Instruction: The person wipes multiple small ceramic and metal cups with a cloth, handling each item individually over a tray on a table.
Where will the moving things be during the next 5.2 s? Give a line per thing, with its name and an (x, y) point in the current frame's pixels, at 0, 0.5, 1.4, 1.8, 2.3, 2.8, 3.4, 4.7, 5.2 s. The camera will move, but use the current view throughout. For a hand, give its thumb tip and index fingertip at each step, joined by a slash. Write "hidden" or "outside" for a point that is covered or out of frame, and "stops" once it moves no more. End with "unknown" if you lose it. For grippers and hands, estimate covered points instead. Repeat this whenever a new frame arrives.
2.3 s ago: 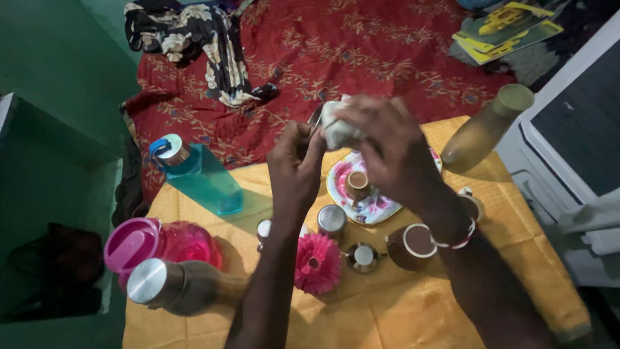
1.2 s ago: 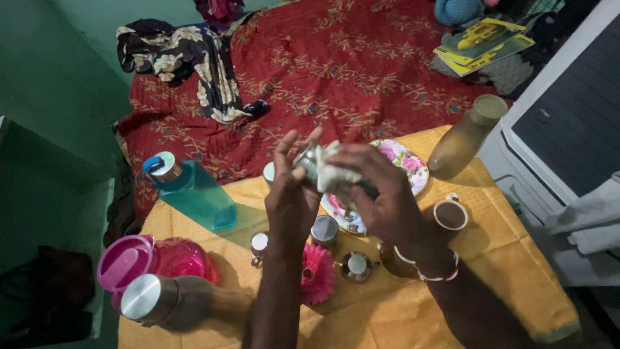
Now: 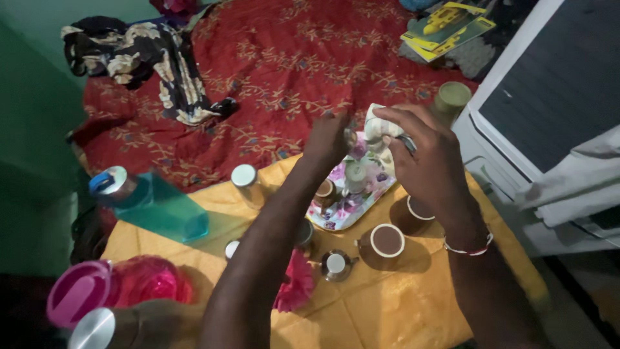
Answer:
white wiping cloth: (382, 126) (393, 134) (381, 148) (371, 154) (352, 172) (336, 174) (306, 172) (297, 170) (299, 194)
small steel cup: (351, 134) (359, 146) (372, 166) stops
left hand: (348, 136)/(345, 121) (392, 154)/(391, 142) (320, 162)/(324, 154) (327, 166)/(333, 155) (317, 190)/(308, 172) (321, 195)/(308, 187) (311, 205)/(303, 195) (293, 207)/(275, 201) (301, 239)/(285, 218)
right hand: (393, 142)/(378, 111) (405, 143)/(393, 111) (389, 157)/(377, 128) (380, 167)/(367, 141) (358, 175)/(346, 147) (343, 177)/(330, 152) (314, 181)/(297, 154) (310, 179)/(291, 155) (316, 196)/(293, 176)

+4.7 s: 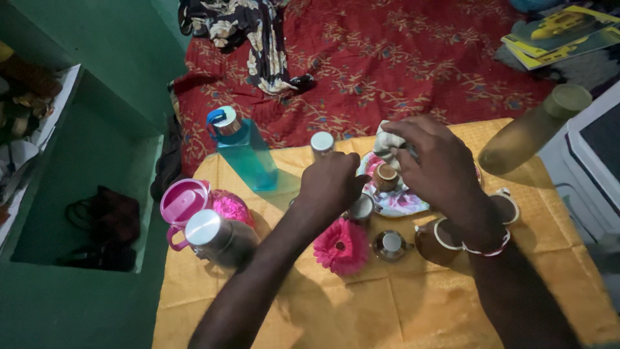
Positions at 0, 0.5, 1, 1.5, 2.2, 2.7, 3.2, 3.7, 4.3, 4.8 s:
white wiping cloth: (388, 142) (385, 166) (376, 184) (376, 188) (385, 171) (389, 168) (464, 143) (596, 148) outside (604, 221)
tall steel tumbler: (360, 209) (360, 209) (365, 212) (361, 211) (356, 182) (345, 166) (366, 141) (474, 131) (596, 202) (567, 205)
left hand: (370, 180)/(353, 171) (369, 213)/(357, 190) (369, 234)/(359, 200) (359, 221)/(345, 198) (367, 194)/(351, 170) (347, 170)/(325, 151) (374, 146)/(349, 117) (482, 133)/(461, 111) (600, 217)/(603, 179) (570, 220)/(565, 194)
right hand: (400, 154)/(387, 127) (402, 171)/(384, 148) (387, 188)/(370, 172) (385, 192)/(371, 178) (398, 183)/(385, 156) (406, 188)/(395, 159) (467, 146)/(471, 112) (610, 151)/outside outside outside/(615, 196)

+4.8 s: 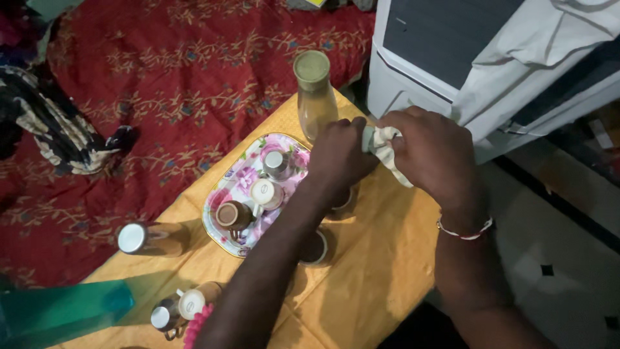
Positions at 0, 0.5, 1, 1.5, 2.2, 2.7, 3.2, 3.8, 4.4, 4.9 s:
white wiping cloth: (388, 150) (392, 153) (375, 177) (369, 186) (290, 219) (288, 212) (303, 183) (311, 167) (187, 253) (172, 259)
large brown mug with white handle: (341, 202) (341, 202) (332, 198) (382, 222) (380, 217) stops
large brown mug: (314, 247) (314, 247) (314, 247) (314, 247) (304, 244) (303, 241) (316, 220) (320, 211) (294, 229) (294, 229)
small steel cup: (275, 269) (275, 269) (275, 269) (275, 269) (279, 273) (285, 256) (306, 257) (311, 254) hidden hidden
white ceramic cup with orange stripe and blue rim: (195, 302) (195, 302) (195, 302) (195, 302) (195, 302) (195, 302) (195, 302) (195, 302) (186, 294) (183, 287)
left hand: (378, 153)/(362, 132) (361, 169)/(339, 131) (345, 213)/(329, 182) (389, 245)/(374, 212) (282, 297)/(269, 271) (278, 277)/(276, 264) (307, 267)/(298, 256) (320, 276)/(302, 249) (179, 311)/(176, 283) (192, 297)/(171, 276)
right hand: (397, 142)/(383, 123) (400, 146)/(387, 127) (382, 172)/(367, 148) (375, 181)/(357, 158) (281, 257)/(286, 214) (313, 263)/(281, 230) (321, 227)/(320, 219) (332, 206)/(320, 189) (198, 276)/(188, 267) (188, 273)/(161, 266)

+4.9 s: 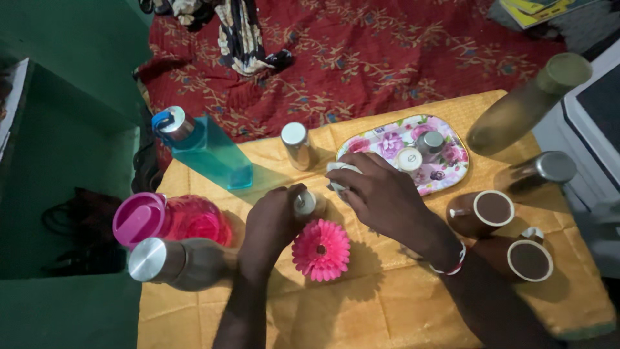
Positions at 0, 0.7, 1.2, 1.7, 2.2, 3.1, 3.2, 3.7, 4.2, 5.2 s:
white wiping cloth: (340, 174) (382, 116) (372, 127) (371, 161) (373, 160) (373, 136) (354, 155) (359, 154) (347, 154) (376, 143)
white ceramic cup with orange stripe and blue rim: (307, 203) (330, 111) (326, 122) (316, 157) (320, 153) (322, 157) (323, 157) (325, 158) (321, 146) (328, 161)
left hand: (312, 215)/(306, 189) (340, 140)/(311, 112) (327, 146)/(315, 119) (270, 140)/(312, 114) (279, 140)/(316, 113) (292, 142)/(321, 116) (290, 141)/(323, 116) (329, 154)/(326, 120) (311, 144)/(322, 112) (348, 179)/(323, 136)
right hand: (343, 193)/(330, 174) (390, 135)/(393, 95) (378, 145)/(376, 105) (362, 178)/(380, 134) (365, 179)/(370, 152) (378, 158)/(369, 118) (356, 183)/(345, 150) (362, 180)/(354, 149) (352, 180)/(335, 143) (387, 167)/(365, 129)

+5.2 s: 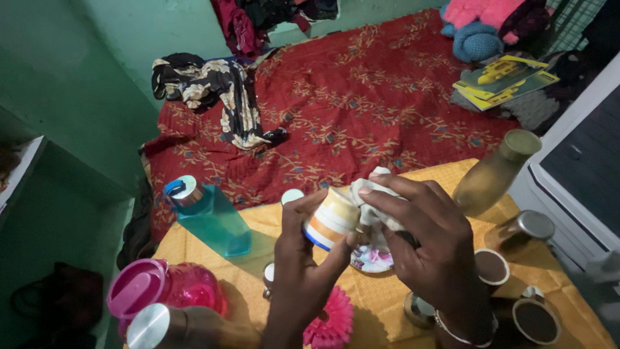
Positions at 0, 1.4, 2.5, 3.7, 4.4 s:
white wiping cloth: (376, 202) (371, 202) (362, 234) (370, 223) (374, 184)
white ceramic cup with orange stripe and blue rim: (331, 220) (338, 230) (325, 214) (326, 212) (322, 207)
left hand: (351, 236)/(326, 198) (336, 246)/(322, 187) (335, 205)/(312, 176) (349, 231)/(328, 184) (327, 209)/(307, 174)
right hand: (387, 223)/(366, 190) (378, 221)/(363, 184) (367, 237)/(350, 198) (364, 221)/(356, 190) (388, 200)/(373, 163)

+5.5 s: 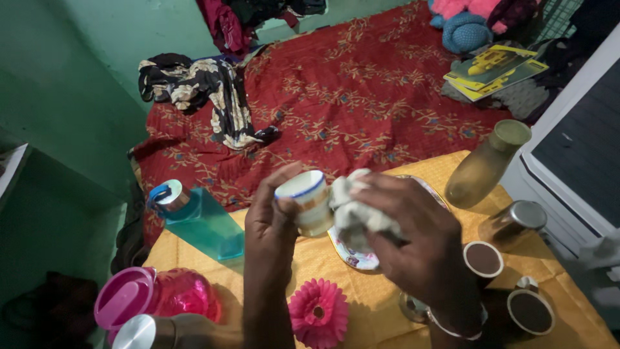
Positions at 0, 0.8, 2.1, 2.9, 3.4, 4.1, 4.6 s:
white wiping cloth: (356, 208) (343, 229) (356, 213) (363, 192) (362, 192) (369, 186) (378, 180)
white ceramic cup with orange stripe and blue rim: (306, 203) (310, 200) (311, 200) (311, 196) (310, 195) (314, 190) (313, 190)
left hand: (288, 199)/(294, 173) (308, 204)/(307, 170) (326, 218)/(310, 171) (296, 194)/(300, 160) (291, 193)/(299, 161) (299, 188)/(304, 157) (300, 188)/(304, 158)
right hand: (374, 224)/(362, 193) (351, 238)/(337, 208) (367, 216)/(350, 188) (386, 193)/(365, 159) (384, 191)/(362, 159) (394, 191)/(372, 158) (402, 185)/(383, 151)

